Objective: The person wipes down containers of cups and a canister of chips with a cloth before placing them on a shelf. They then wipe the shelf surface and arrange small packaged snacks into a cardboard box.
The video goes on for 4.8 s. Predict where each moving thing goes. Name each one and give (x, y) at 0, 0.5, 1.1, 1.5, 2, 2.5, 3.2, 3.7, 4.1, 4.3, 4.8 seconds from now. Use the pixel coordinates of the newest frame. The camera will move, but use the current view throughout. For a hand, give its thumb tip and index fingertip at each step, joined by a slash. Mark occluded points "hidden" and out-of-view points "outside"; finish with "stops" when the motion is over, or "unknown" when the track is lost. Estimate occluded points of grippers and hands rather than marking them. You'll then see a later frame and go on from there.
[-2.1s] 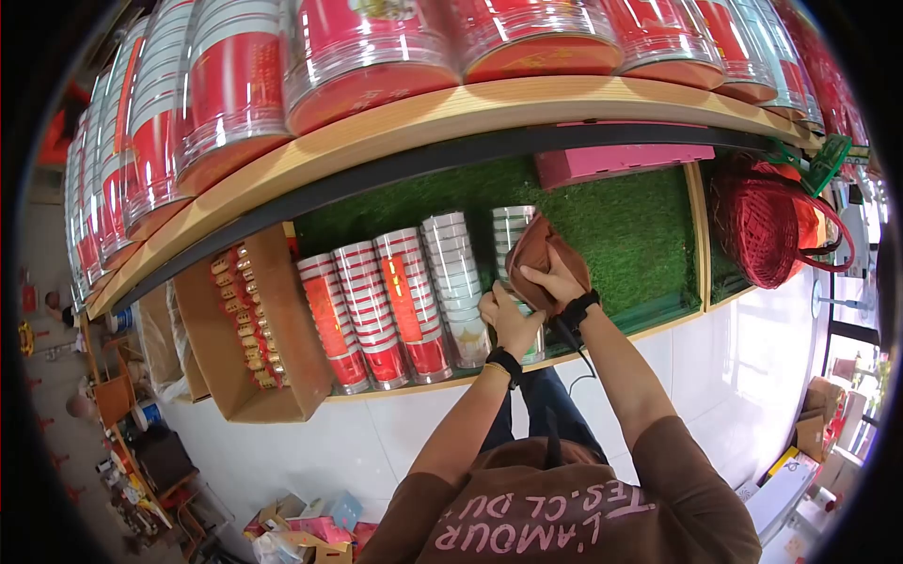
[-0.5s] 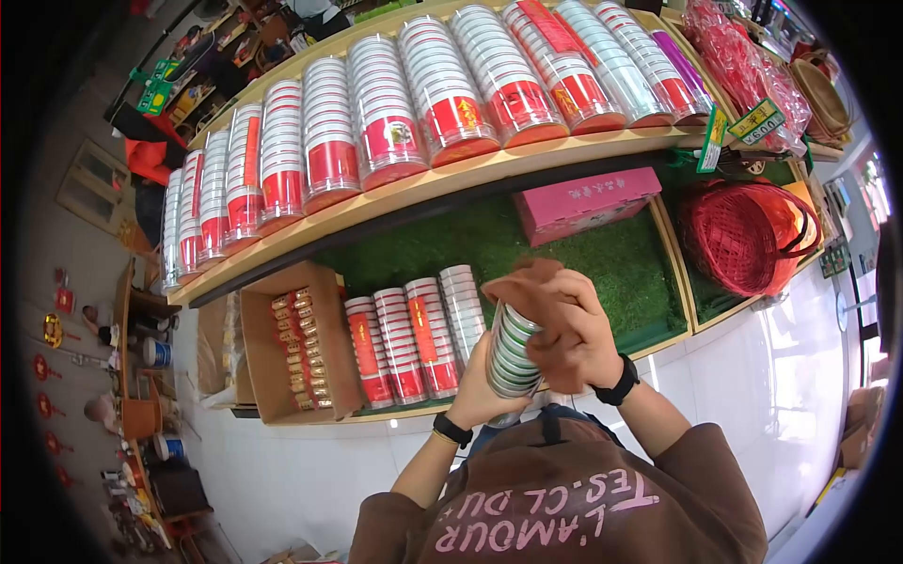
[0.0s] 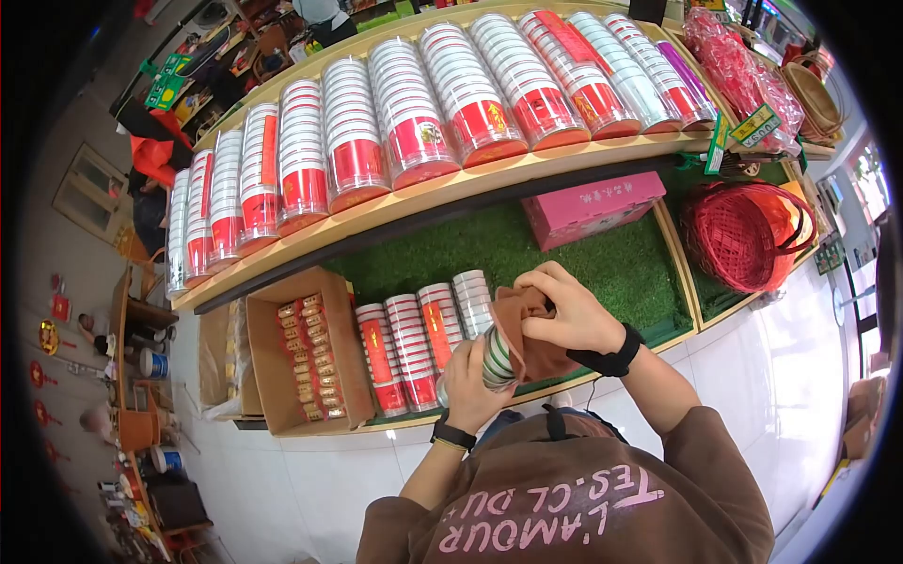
clear tube of green-striped cups: (494, 360) (491, 347) (513, 293) (525, 301) (501, 298) (494, 302) (516, 314) (507, 318) (476, 319) (505, 338) (558, 345)
brown cloth: (528, 331) (540, 326) (535, 351) (557, 333) (539, 358) (529, 362) (551, 357) (540, 375) (558, 377) (573, 368) (613, 325)
left hand: (514, 380)/(483, 336) (514, 377)/(487, 324) (538, 353)/(491, 292) (539, 372)/(503, 305) (517, 351)/(494, 303) (491, 347)/(488, 304) (514, 372)/(520, 330) (520, 370)/(518, 329) (477, 360)/(483, 321) (543, 388)/(514, 333) (630, 374)/(609, 351)
right hand: (530, 326)/(521, 287) (572, 286)/(552, 272) (544, 332)/(532, 309) (565, 311)/(559, 256) (530, 357)/(541, 288) (523, 380)/(539, 295) (553, 363)/(561, 267) (538, 394)/(554, 304) (560, 394)/(566, 327) (598, 333)/(571, 327) (641, 325)/(624, 309)

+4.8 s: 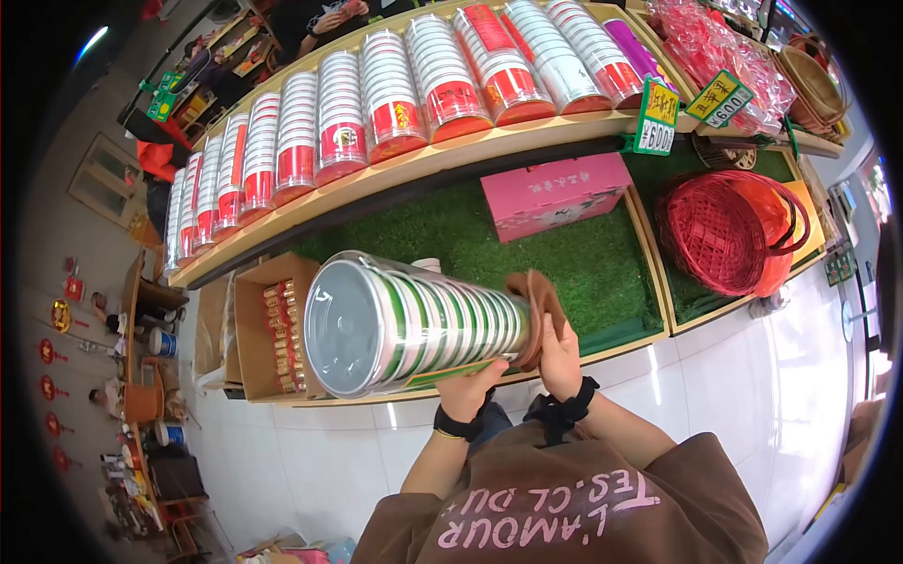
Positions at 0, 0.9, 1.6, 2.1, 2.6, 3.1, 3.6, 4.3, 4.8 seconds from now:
clear tube of green-striped cups: (423, 324) (496, 369) (519, 318) (376, 216) outside outside outside outside (664, 8)
brown cloth: (540, 317) (528, 302) (551, 285) stops
purple chips canister: (636, 54) (636, 54) (636, 54) (636, 54) (640, 64) (632, 62) (634, 61) outside (674, 8)
left hand: (504, 364)/(485, 338) (483, 307)/(482, 286) (505, 310)/(478, 264) (411, 234)/(410, 178) outside outside outside outside outside/(648, 7)
right hand: (545, 316)/(534, 299) (536, 290)/(508, 295) (565, 263)/(545, 258) (715, 181)/(695, 162) (636, 33)/(638, 34) (639, 75)/(652, 70) (640, 71)/(655, 71) outside outside

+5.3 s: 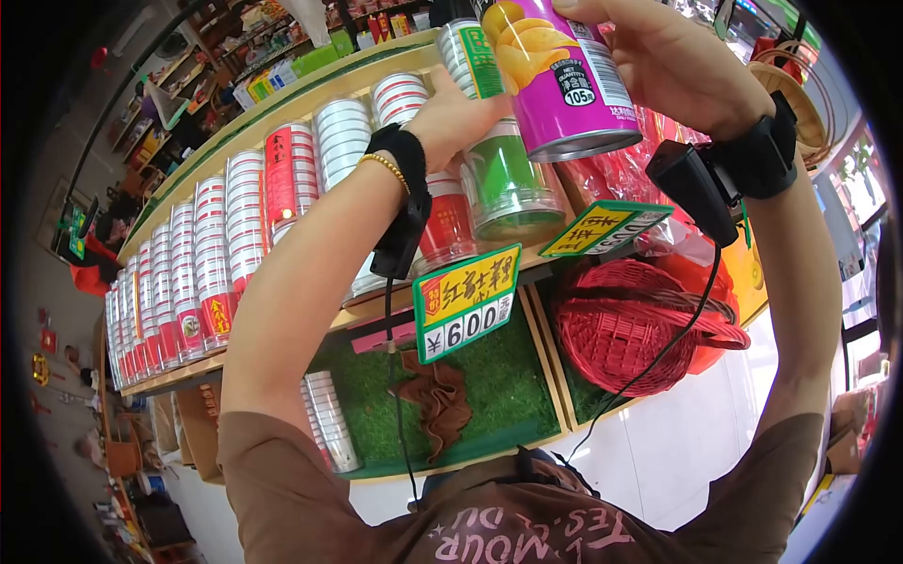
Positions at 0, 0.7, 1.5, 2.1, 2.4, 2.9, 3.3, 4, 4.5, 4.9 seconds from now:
clear tube of green-striped cups: (498, 138) (498, 155) (517, 231) hidden hidden hidden hidden hidden hidden hidden
clear tube of white cups: (332, 423) (332, 423) (332, 423) (332, 423) (332, 423) (332, 423) (324, 411) (298, 445) (279, 455) (288, 467)
brown cloth: (435, 399) (435, 399) (435, 399) (435, 399) (435, 399) (429, 395) (430, 393) (305, 409) (290, 435) (334, 470)
purple chips canister: (559, 70) (560, 83) (461, 133) (454, 135) (463, 145) stops
left hand: (521, 102)/(452, 80) (514, 149)/(494, 110) (204, 240)/(207, 205) (218, 466)/(209, 440) (254, 490)/(246, 467) (347, 466)/(335, 457) (341, 420)/(308, 416) (305, 462)/(278, 424) (289, 479)/(267, 434) (292, 491)/(282, 439)
right hand: (567, 8)/(541, 23) (574, 30)/(543, 42) (433, 147)/(457, 132) (440, 127)/(476, 101) (137, 381)/(131, 245) (423, 440)/(413, 410) (419, 419)/(419, 414) (263, 450)/(257, 430) (244, 472)/(243, 462) (296, 500)/(283, 483)

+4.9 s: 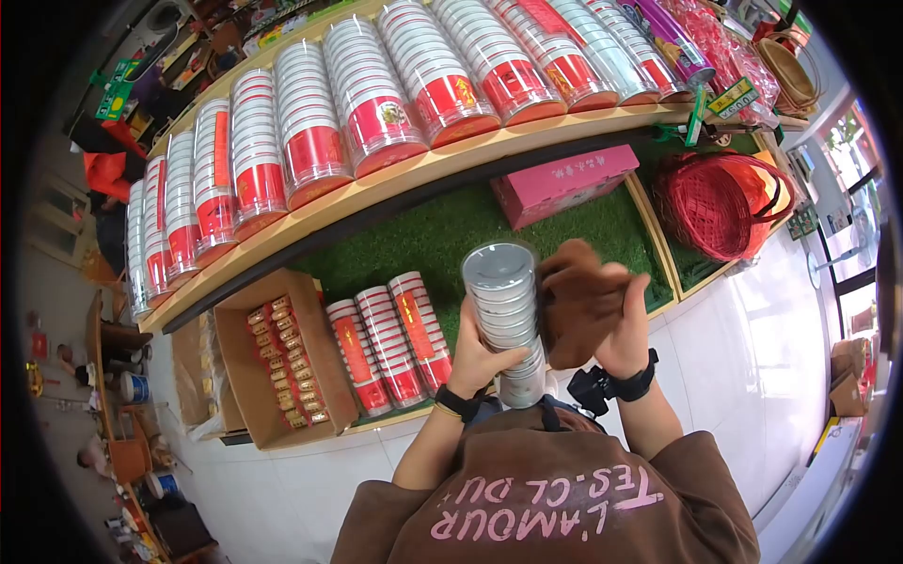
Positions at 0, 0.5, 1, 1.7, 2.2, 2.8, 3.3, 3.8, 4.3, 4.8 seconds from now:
clear tube of white cups: (508, 321) (550, 355) (505, 305) (506, 306) (515, 286) (523, 322) (521, 310) (441, 303) (438, 311) (454, 327)
brown cloth: (576, 302) (558, 334) (535, 331) (543, 322) (529, 360) (577, 332) (556, 323) (527, 364) (535, 336) (550, 374)
left hand: (526, 350)/(487, 288) (534, 327)/(538, 299) (530, 319)/(511, 285) (524, 362)/(489, 287) (520, 331)/(476, 276) (516, 388)/(509, 324) (546, 375)/(507, 307) (445, 342)/(445, 303) (471, 349)/(444, 308) (501, 404)/(494, 294)
right hand: (631, 285)/(591, 284) (556, 312)/(552, 273) (556, 340)/(555, 250) (534, 349)/(532, 241) (529, 364)/(531, 277) (578, 363)/(560, 239) (549, 328)/(562, 244) (525, 400)/(524, 320) (534, 391)/(549, 317) (552, 342)/(520, 329)

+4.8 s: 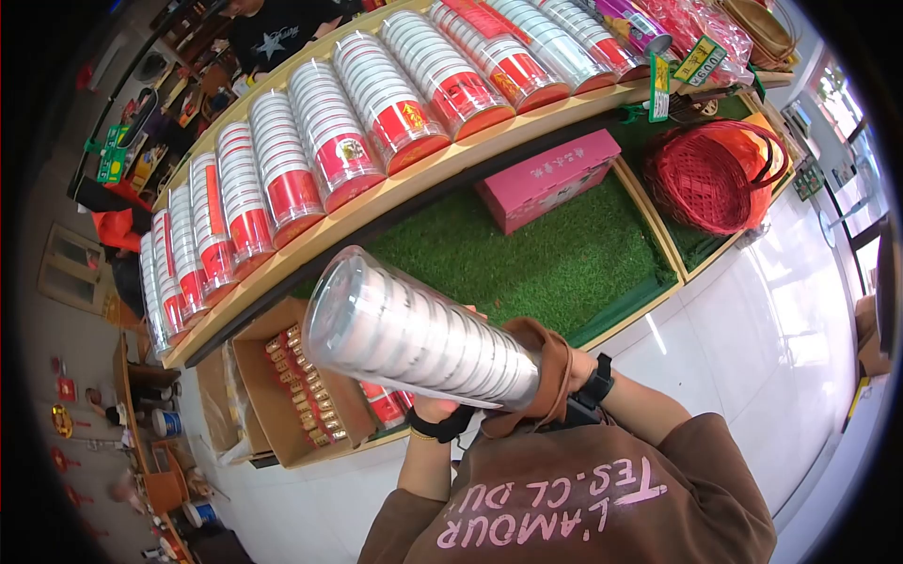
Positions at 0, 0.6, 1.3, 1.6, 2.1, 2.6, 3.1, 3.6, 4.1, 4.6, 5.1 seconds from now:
clear tube of white cups: (423, 338) (476, 226) (572, 0) (573, 2) (578, 11) (588, 9) (593, 22) stops
clear tube of red-striped cups: (426, 344) (426, 344) (426, 344) (426, 344) (426, 344) (426, 344) (426, 344) (426, 339) (439, 320) (442, 328) (447, 334)
brown cloth: (543, 374) (584, 308) (638, 269) (642, 245) (637, 256) (631, 258) (570, 274) (484, 329) (484, 300) (431, 293) (458, 299)
left hand: (459, 407)/(455, 304) (564, 326)/(546, 264) outside outside outside outside (510, 291)/(488, 281) (444, 341)/(408, 338) (458, 335)/(416, 310) (469, 348)/(415, 306) (477, 375)/(422, 318)
right hand: (532, 342)/(503, 333) (576, 272)/(556, 270) (638, 254)/(621, 251) (645, 235)/(626, 235) (638, 242)/(618, 246) (632, 242)/(613, 247) (583, 259)/(558, 264) (500, 306)/(484, 305) (500, 296)/(488, 283) (447, 329)/(428, 293) (453, 347)/(458, 273)

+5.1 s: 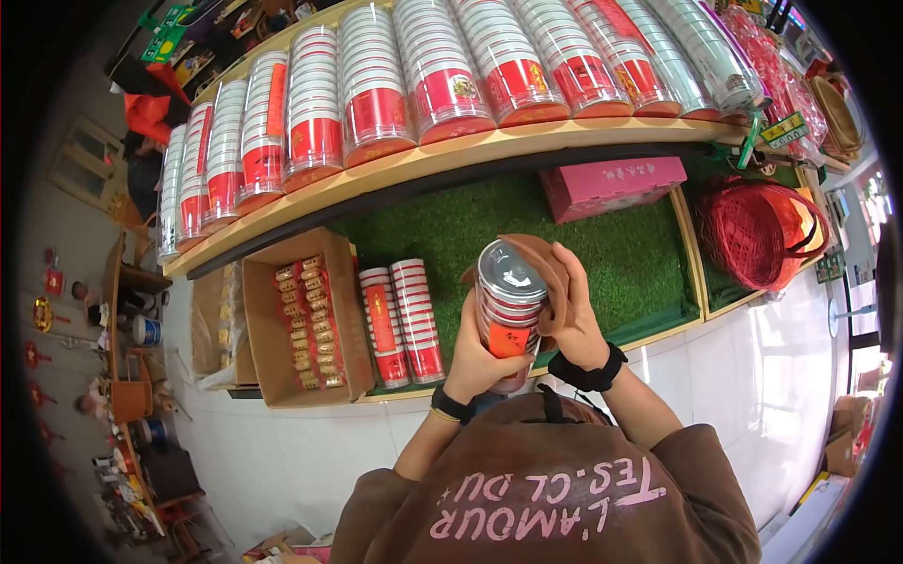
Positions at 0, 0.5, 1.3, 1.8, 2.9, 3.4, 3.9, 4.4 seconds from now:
clear tube of red-striped cups: (509, 307) (498, 303) (516, 317) (513, 313) (506, 310) (501, 319) (441, 288) (465, 300)
brown cloth: (546, 275) (542, 329) (554, 324) (551, 316) (539, 338) (535, 293) (544, 348) (551, 389)
left hand: (531, 357)/(486, 284) (515, 347)/(473, 277) (522, 352)/(483, 282) (513, 338)/(486, 278) (516, 338)/(484, 290) (514, 354)/(502, 300) (413, 324)/(427, 275) (493, 394)/(487, 312)
right hand: (527, 324)/(553, 249) (527, 361)/(532, 291) (543, 322)/(536, 259) (540, 334)/(546, 264) (518, 369)/(540, 295) (523, 335)/(525, 249) (533, 375)/(527, 307) (572, 310)/(532, 319)

